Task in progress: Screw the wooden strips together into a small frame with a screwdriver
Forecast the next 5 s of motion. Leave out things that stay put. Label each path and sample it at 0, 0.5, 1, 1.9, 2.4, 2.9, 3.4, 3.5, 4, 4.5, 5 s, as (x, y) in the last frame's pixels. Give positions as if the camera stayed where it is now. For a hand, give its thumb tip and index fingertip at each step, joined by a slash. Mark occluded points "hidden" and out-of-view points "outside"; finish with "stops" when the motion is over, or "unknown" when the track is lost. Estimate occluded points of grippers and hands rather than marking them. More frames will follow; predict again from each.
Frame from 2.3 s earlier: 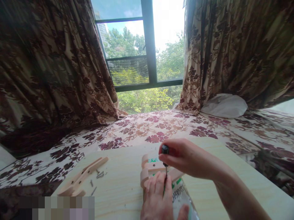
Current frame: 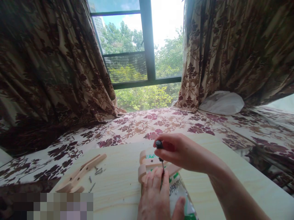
right hand: (157, 152)/(165, 155) (158, 151)/(163, 154) (158, 150)/(163, 153) (159, 149)/(162, 152) (158, 150)/(164, 155) (156, 149)/(166, 153) (156, 147)/(167, 153) stops

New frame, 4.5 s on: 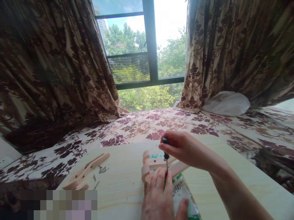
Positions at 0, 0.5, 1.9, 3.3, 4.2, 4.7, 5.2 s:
left hand: (183, 198)/(170, 171) (182, 199)/(170, 173) (181, 202)/(171, 172) (184, 197)/(170, 171) (180, 192)/(170, 171) stops
right hand: (161, 146)/(166, 151) (162, 146)/(167, 150) (163, 143)/(170, 148) (165, 152)/(168, 154) (167, 155)/(163, 159) (167, 156)/(162, 157) (164, 150)/(162, 155)

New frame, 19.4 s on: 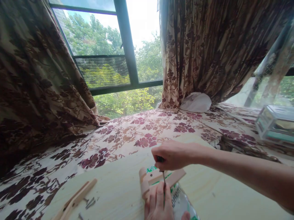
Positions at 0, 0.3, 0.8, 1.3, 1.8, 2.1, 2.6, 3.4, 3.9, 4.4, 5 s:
left hand: (178, 205)/(166, 184) (184, 207)/(167, 184) (186, 207)/(167, 183) (184, 207)/(168, 183) (182, 206)/(168, 183) (183, 205)/(167, 182) (183, 204)/(167, 183) (182, 205)/(167, 183) (181, 205)/(167, 183) (185, 205)/(168, 184) (182, 204)/(167, 183)
right hand: (159, 165)/(159, 164) (158, 170)/(159, 171) (166, 171)/(162, 171) (166, 168)/(164, 170) (165, 170)/(162, 170) (167, 170)/(162, 172) (166, 169)/(160, 170) (166, 171)/(161, 169) (168, 171)/(162, 166) (169, 170)/(162, 168) (168, 170)/(163, 169)

